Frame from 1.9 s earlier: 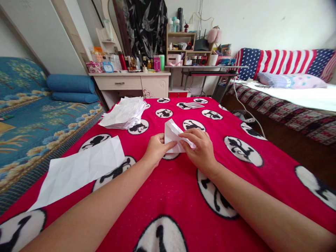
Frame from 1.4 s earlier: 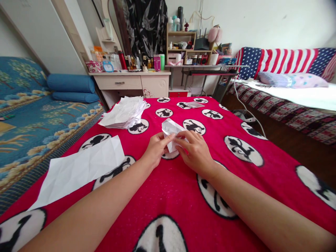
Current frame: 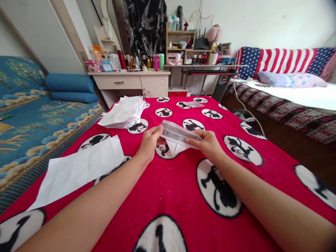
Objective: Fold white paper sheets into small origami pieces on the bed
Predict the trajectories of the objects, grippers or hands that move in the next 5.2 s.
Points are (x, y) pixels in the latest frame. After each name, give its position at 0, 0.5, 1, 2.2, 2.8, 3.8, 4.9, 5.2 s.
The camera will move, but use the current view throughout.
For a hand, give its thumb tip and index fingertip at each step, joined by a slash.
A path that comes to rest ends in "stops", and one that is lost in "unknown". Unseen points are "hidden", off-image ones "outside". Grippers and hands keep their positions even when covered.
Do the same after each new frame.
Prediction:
left hand: (165, 126)/(167, 132) (166, 135)/(171, 129) (165, 144)/(170, 146) (163, 142)/(163, 137) (162, 139)/(162, 133) (174, 137)/(172, 143) (178, 135)/(180, 145) (181, 139)/(181, 147)
right hand: (184, 139)/(186, 138) (191, 136)/(186, 138) (189, 148)/(182, 150) (184, 145)/(186, 137) (184, 140)/(186, 134) (183, 140)/(180, 137) (181, 137)/(181, 138) (181, 136)/(182, 138)

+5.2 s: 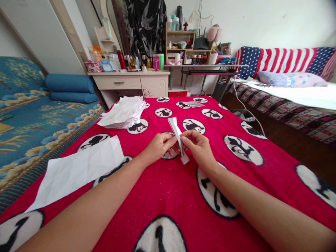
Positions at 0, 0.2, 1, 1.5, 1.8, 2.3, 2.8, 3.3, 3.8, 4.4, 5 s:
folded white origami paper: (178, 140) (179, 140) (179, 143) (176, 144) (177, 143) (174, 143) (168, 144) (175, 140) (179, 145) stops
left hand: (181, 139)/(181, 147) (181, 138)/(182, 147) (179, 145)/(177, 150) (171, 141)/(170, 137) (167, 142)/(169, 137) (169, 144)/(171, 139) (167, 143)/(170, 138) (173, 133)/(177, 132) (176, 136)/(178, 127) (181, 142)/(178, 139) (181, 140)/(178, 139)
right hand: (181, 137)/(182, 138) (181, 136)/(182, 138) (176, 140)/(180, 139) (180, 141)/(182, 141) (185, 140)/(186, 134) (184, 142)/(177, 137) (179, 154)/(169, 150) (182, 142)/(179, 145) (184, 137)/(184, 141) (184, 136)/(184, 143) (184, 136)/(188, 144)

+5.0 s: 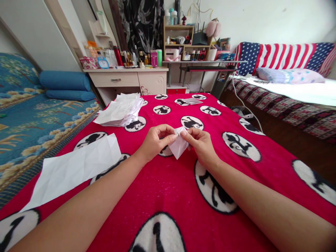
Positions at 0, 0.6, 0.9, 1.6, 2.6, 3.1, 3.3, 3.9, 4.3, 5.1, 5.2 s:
folded white origami paper: (178, 143) (177, 144) (177, 147) (176, 148) (176, 133) (177, 133) (177, 140) (176, 148) (175, 148) stops
left hand: (178, 137)/(175, 136) (175, 135)/(172, 135) (175, 136)/(172, 137) (181, 137)/(177, 137) (174, 135)/(174, 129) (174, 135)/(176, 133) (177, 138)/(176, 134) (172, 147)/(171, 143) (170, 146)/(171, 145) (164, 147)/(170, 148) (163, 147)/(171, 149)
right hand: (182, 133)/(185, 141) (181, 134)/(186, 145) (179, 135)/(182, 142) (181, 133)/(183, 145) (187, 132)/(184, 133) (184, 132)/(182, 130) (182, 132)/(182, 136) (180, 145)/(179, 140) (175, 147)/(176, 142) (185, 150)/(177, 151) (185, 151)/(177, 152)

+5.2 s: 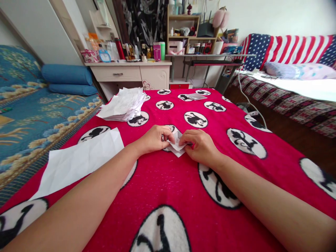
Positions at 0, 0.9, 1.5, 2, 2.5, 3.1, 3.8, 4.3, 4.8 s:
folded white origami paper: (176, 143) (179, 143) (178, 145) (177, 145) (176, 145) (176, 145) (179, 132) (181, 123) (179, 140)
left hand: (167, 142)/(174, 144) (174, 142)/(177, 141) (173, 142)/(176, 141) (169, 144)/(176, 146) (165, 147)/(177, 150) (167, 152)/(177, 151) (175, 132)/(176, 130) (178, 131)/(174, 127) (176, 130)/(176, 129)
right hand: (189, 146)/(180, 147) (188, 147)/(188, 144) (183, 147)/(179, 140) (185, 149)/(180, 149) (186, 155)/(180, 155) (184, 155)/(183, 157) (186, 136)/(185, 127) (186, 131)/(185, 132) (185, 137)/(187, 142)

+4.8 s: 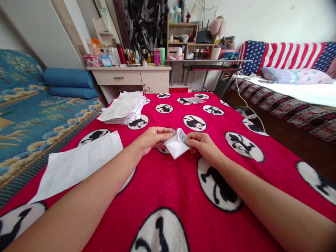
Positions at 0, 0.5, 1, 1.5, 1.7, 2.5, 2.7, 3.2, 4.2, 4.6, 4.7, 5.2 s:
folded white origami paper: (177, 143) (179, 146) (181, 145) (181, 146) (181, 147) (177, 144) (177, 144) (177, 143) (178, 145) (179, 146) (179, 147) (178, 150)
left hand: (175, 134)/(175, 132) (182, 142)/(180, 139) (176, 138)/(177, 134) (181, 140)/(182, 134) (182, 138)/(183, 138) (174, 141)/(173, 135) (173, 141)/(172, 136) (173, 141)/(173, 137) (174, 140)/(175, 137) (175, 143)/(177, 138) (175, 144)/(178, 139) (173, 146)/(177, 146)
right hand: (183, 141)/(186, 145) (181, 139)/(182, 142) (182, 137)/(186, 143) (180, 138)/(187, 145) (181, 140)/(186, 146) (182, 142)/(183, 137) (185, 145)/(185, 135) (214, 235)/(194, 204) (177, 136)/(179, 134) (179, 139)/(181, 139) (179, 140)/(181, 139) (181, 146)/(181, 147)

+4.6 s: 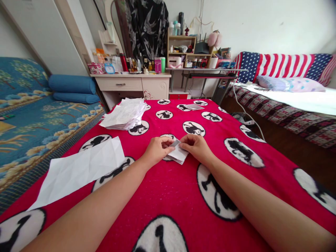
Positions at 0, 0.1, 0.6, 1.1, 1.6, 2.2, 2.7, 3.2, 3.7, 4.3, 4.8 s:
folded white origami paper: (178, 152) (179, 153) (178, 157) (178, 157) (178, 158) (180, 157) (176, 147) (176, 146) (175, 146) (174, 144) (178, 145)
left hand: (175, 149)/(177, 145) (175, 150)/(177, 145) (173, 153)/(177, 153) (169, 156)/(177, 158) (167, 159)/(176, 160) (176, 160)/(177, 153) (173, 141)/(172, 141) (170, 137)/(171, 144) (170, 137)/(168, 143) (175, 146)/(171, 137) (177, 144)/(174, 138)
right hand: (179, 145)/(180, 145) (179, 147)/(180, 146) (181, 153)/(181, 153) (188, 157)/(182, 160) (189, 158)/(183, 162) (181, 159)/(183, 152) (184, 142)/(185, 150) (185, 141)/(185, 147) (183, 142)/(185, 150) (182, 142)/(181, 148) (179, 144)/(184, 153)

